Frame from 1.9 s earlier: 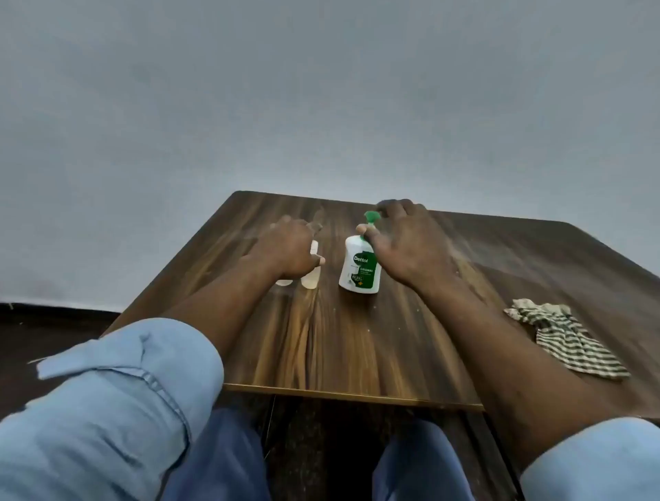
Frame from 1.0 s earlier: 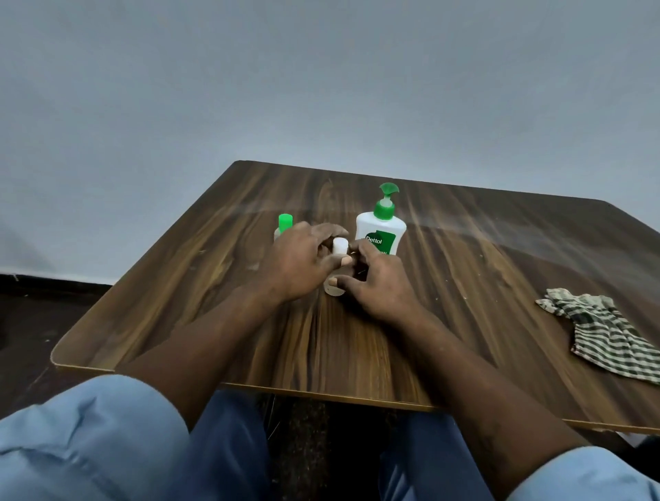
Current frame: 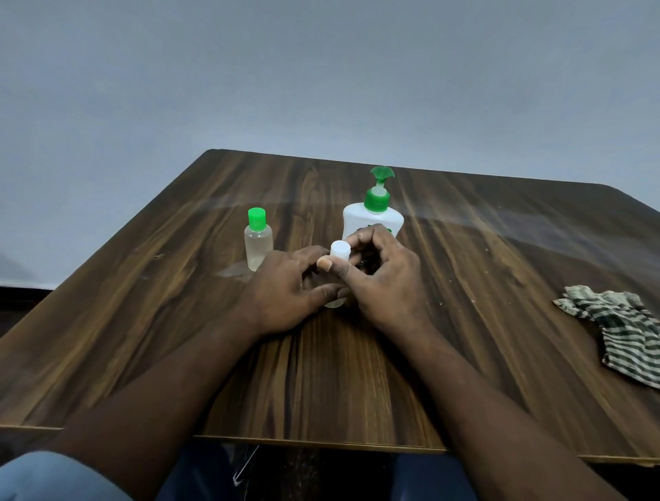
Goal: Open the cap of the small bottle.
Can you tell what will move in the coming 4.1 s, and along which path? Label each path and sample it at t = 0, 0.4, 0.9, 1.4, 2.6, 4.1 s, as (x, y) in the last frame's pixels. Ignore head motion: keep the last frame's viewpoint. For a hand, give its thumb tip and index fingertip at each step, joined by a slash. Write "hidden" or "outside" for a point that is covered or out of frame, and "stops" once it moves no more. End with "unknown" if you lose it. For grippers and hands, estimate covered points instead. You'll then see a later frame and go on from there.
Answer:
small clear plastic bottle: (336, 285) (333, 283) (334, 286) (333, 286) (333, 285) (329, 273)
white bottle cap: (340, 250) (339, 248) (343, 247) (342, 248) (341, 247) (438, 263)
right hand: (323, 260)/(347, 250) (329, 254)/(343, 250) (338, 254)/(344, 233) (330, 259)/(351, 233) (337, 257)/(345, 241) (432, 263)/(437, 263)

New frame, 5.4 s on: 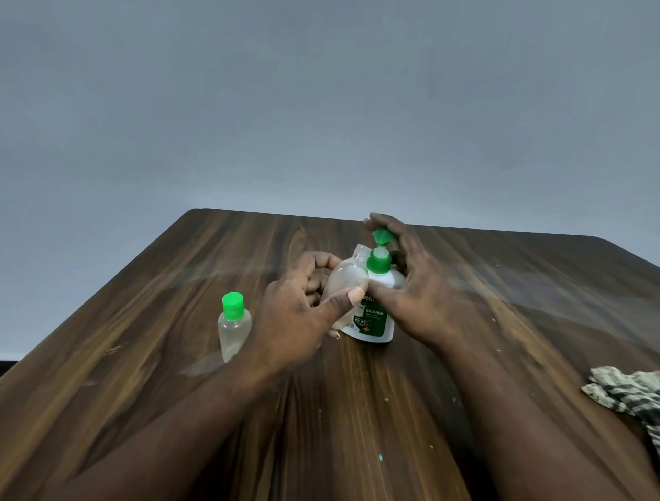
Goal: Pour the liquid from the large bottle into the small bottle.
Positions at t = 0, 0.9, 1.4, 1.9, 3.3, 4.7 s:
small clear plastic bottle: (345, 286) (348, 287) (350, 284) (353, 276) (347, 277) (344, 271)
white and green Dettol pump bottle: (375, 299) (369, 304) (369, 304) (370, 305) (367, 303) (360, 305)
left hand: (359, 290)/(343, 265) (348, 284)/(349, 268) (347, 282)/(351, 262) (340, 279)/(355, 272) (328, 277)/(344, 272) (324, 271)/(339, 265)
right hand: (360, 284)/(374, 213) (356, 280)/(380, 221) (355, 277)/(384, 221) (355, 279)/(384, 227) (358, 276)/(380, 235) (384, 259)/(381, 230)

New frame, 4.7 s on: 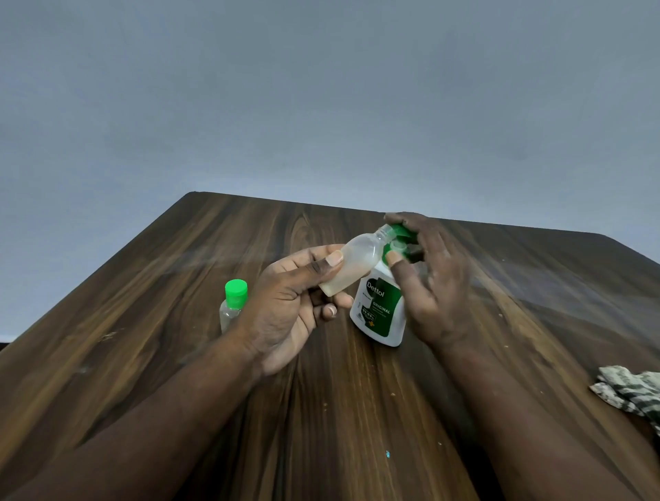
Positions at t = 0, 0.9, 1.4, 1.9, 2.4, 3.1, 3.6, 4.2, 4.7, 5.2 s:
left hand: (335, 260)/(349, 254) (333, 257)/(347, 252) (333, 261)/(348, 258) (338, 265)/(351, 263) (336, 268)/(353, 265) (337, 270)/(354, 267) stops
right hand: (397, 250)/(394, 219) (370, 212)/(356, 210) (370, 215)/(359, 220) (361, 220)/(363, 231) (358, 214)/(368, 227) (359, 219)/(367, 229) (363, 212)/(365, 225) (362, 215)/(364, 228) (360, 211)/(366, 225) (356, 215)/(366, 225)

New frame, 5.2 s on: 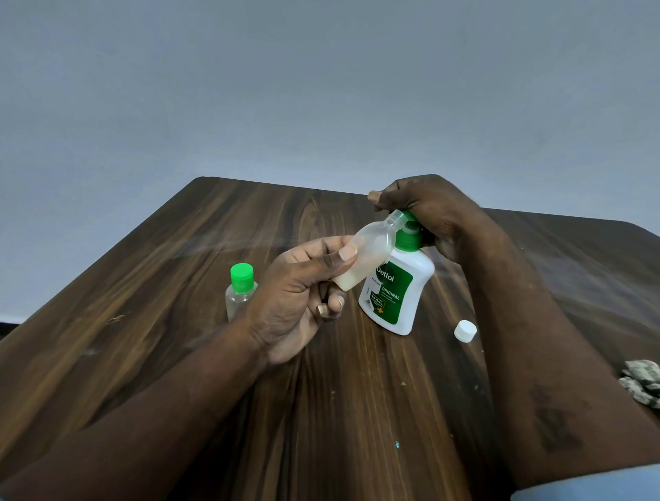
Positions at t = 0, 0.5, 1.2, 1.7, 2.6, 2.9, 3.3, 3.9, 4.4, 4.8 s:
right hand: (367, 197)/(378, 209) (368, 201)/(383, 209) (366, 199)/(378, 207) (363, 200)/(387, 212) (363, 190)/(391, 204) (363, 201)/(403, 208) (360, 192)/(403, 207) (365, 190)/(406, 200) (364, 190)/(400, 202) (363, 193)/(400, 208)

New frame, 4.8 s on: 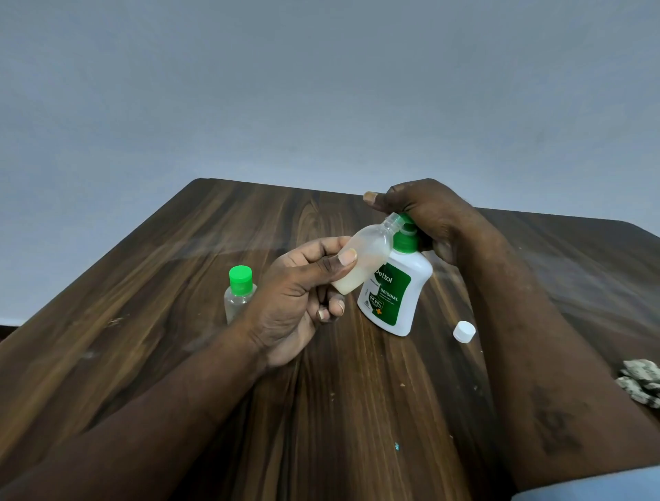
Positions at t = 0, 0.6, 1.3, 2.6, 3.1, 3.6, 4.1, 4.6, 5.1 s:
right hand: (362, 194)/(398, 209) (362, 195)/(401, 208) (364, 195)/(403, 206) (368, 193)/(404, 203) (362, 198)/(399, 211) (361, 204)/(393, 212) (362, 204)/(384, 216) stops

